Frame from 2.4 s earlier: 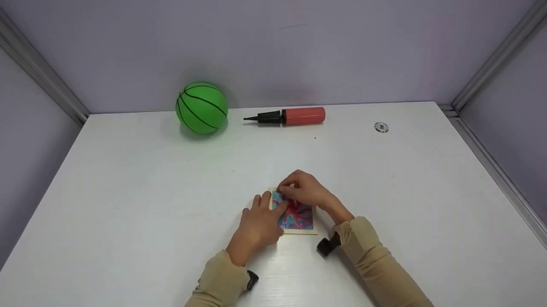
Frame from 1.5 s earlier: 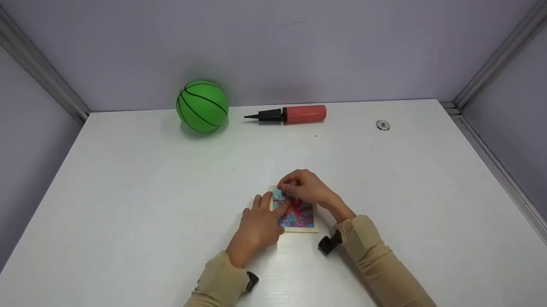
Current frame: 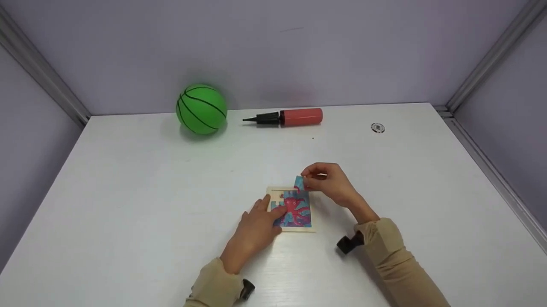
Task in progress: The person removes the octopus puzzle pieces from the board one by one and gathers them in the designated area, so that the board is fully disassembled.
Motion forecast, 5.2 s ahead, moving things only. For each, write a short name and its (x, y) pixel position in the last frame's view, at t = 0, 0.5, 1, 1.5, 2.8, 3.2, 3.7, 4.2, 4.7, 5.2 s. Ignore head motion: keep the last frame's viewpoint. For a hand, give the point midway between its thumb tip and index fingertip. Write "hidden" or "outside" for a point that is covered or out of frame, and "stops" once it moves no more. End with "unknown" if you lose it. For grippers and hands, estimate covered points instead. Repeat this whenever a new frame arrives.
blue corner puzzle piece with red tab: (300, 183) (328, 183) (329, 186) (329, 186) hidden hidden (331, 185) stops
right hand: (303, 177) (328, 177) (331, 178) (331, 176) (291, 189) stops

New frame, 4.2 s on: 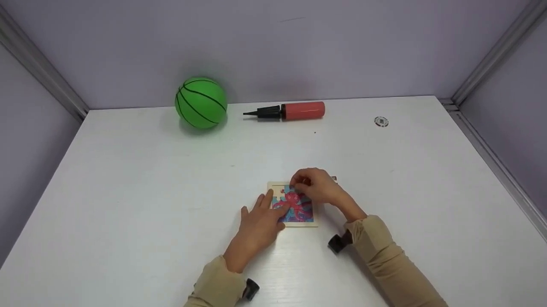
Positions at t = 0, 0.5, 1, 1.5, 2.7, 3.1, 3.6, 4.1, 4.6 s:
blue edge puzzle piece with octopus head: (290, 190) (289, 190) (290, 190) (290, 190) (334, 178) (358, 177) stops
right hand: (293, 185) (293, 184) (294, 184) (293, 184) (337, 172) (358, 172) stops

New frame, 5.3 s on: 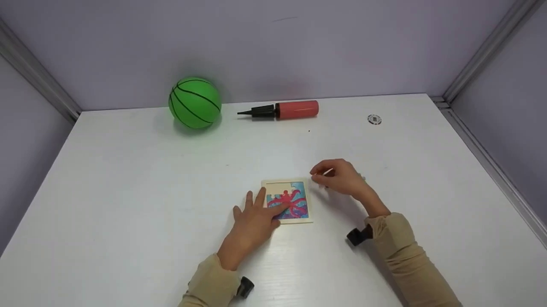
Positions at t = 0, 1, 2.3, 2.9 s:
blue corner puzzle piece with red patch: (298, 188) (298, 187) (296, 185) (306, 176)
right hand: (313, 175) (300, 182) (297, 183) (307, 171)

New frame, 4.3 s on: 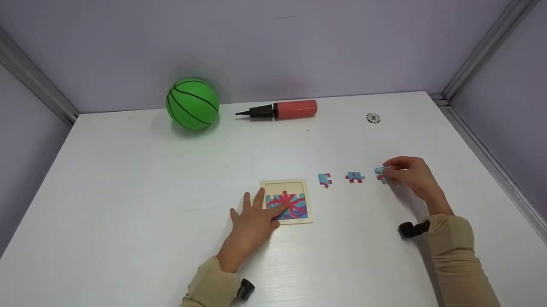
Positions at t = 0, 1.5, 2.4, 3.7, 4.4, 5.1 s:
right hand: (383, 168) (370, 162) (283, 180) (269, 191) (269, 192) (270, 196)

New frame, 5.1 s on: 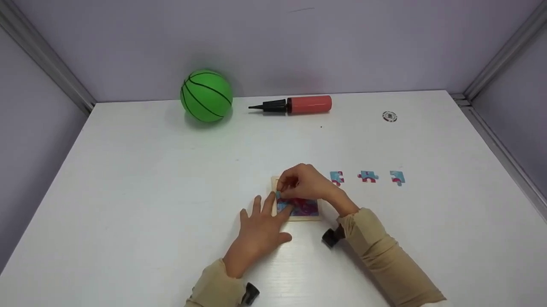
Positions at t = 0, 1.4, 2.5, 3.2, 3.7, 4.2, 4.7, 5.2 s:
blue edge puzzle piece with red tentacles: (281, 195) (333, 185) (341, 199) stops
right hand: (281, 191) (330, 181) (337, 193) (330, 187) (299, 185) (294, 185) stops

